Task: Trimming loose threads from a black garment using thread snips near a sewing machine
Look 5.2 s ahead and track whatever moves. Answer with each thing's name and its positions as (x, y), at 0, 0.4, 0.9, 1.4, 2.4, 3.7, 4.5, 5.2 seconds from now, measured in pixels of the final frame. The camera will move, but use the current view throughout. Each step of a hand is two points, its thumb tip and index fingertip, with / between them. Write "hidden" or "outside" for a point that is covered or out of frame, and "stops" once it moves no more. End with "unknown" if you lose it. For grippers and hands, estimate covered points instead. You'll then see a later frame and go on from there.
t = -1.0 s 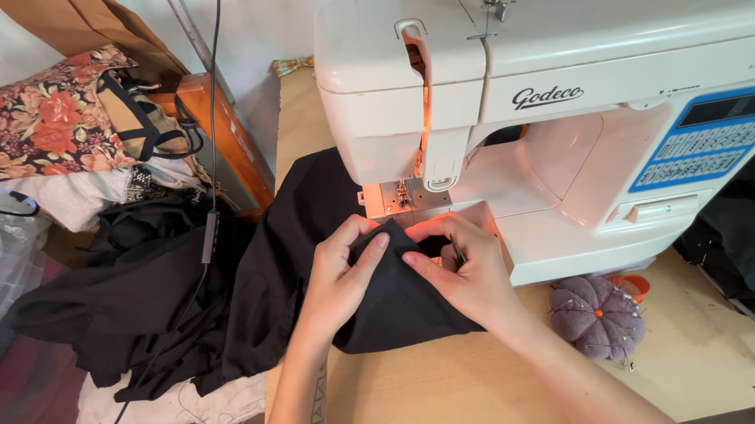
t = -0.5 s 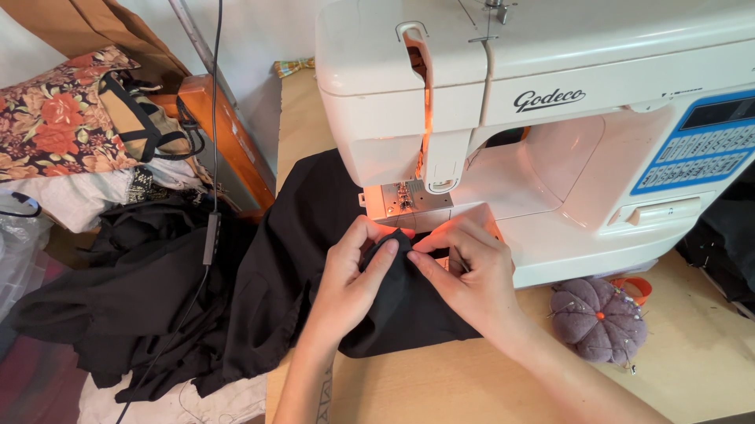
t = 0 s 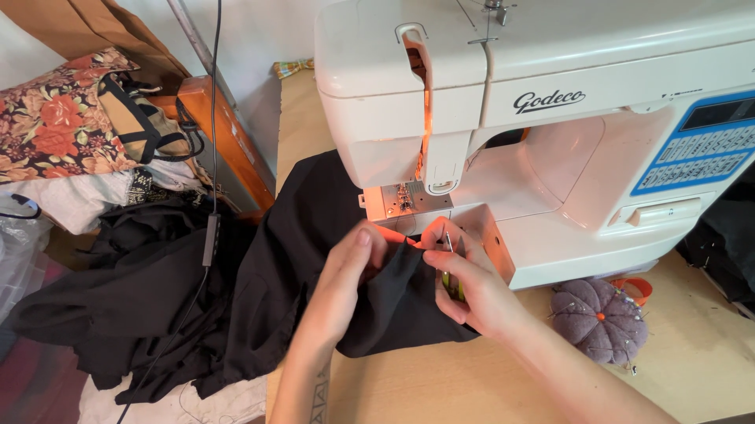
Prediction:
black garment: (380, 300) (382, 316) (373, 296) (374, 301) (376, 301) (389, 285) (381, 282) (382, 283)
yellow-green thread snips: (451, 273) (449, 276) (451, 261) (468, 248) (442, 258) hidden (440, 251) (438, 255)
left hand: (380, 231)/(385, 257) (414, 279)/(407, 280) (358, 232)/(330, 255) (373, 242)/(368, 222) (371, 234)/(359, 237) (394, 207)/(393, 193) stops
right hand: (430, 252)/(430, 251) (435, 247)/(434, 247) (419, 257)/(422, 259) (435, 242)/(437, 241) (415, 249)/(400, 252) (433, 257)/(425, 259) (424, 257)/(441, 277) (419, 259)/(434, 277)

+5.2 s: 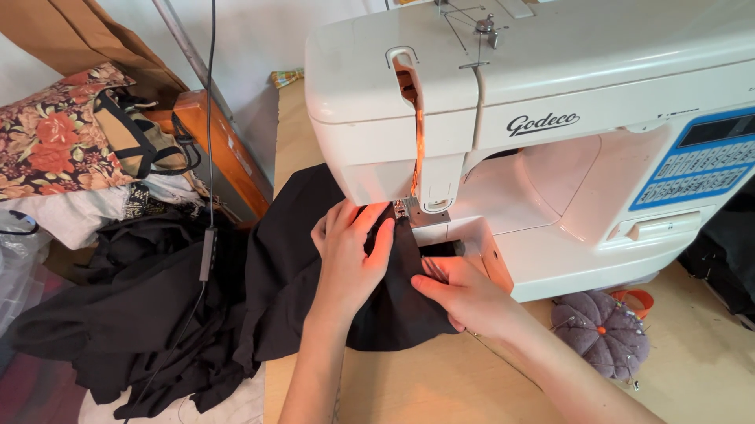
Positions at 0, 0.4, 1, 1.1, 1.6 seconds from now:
yellow-green thread snips: (436, 271) (476, 233) (465, 202) (463, 209) hidden
right hand: (418, 275)/(433, 294) (471, 159)/(464, 170) (443, 142)/(441, 153) (439, 146)/(439, 159) (452, 185)/(462, 203)

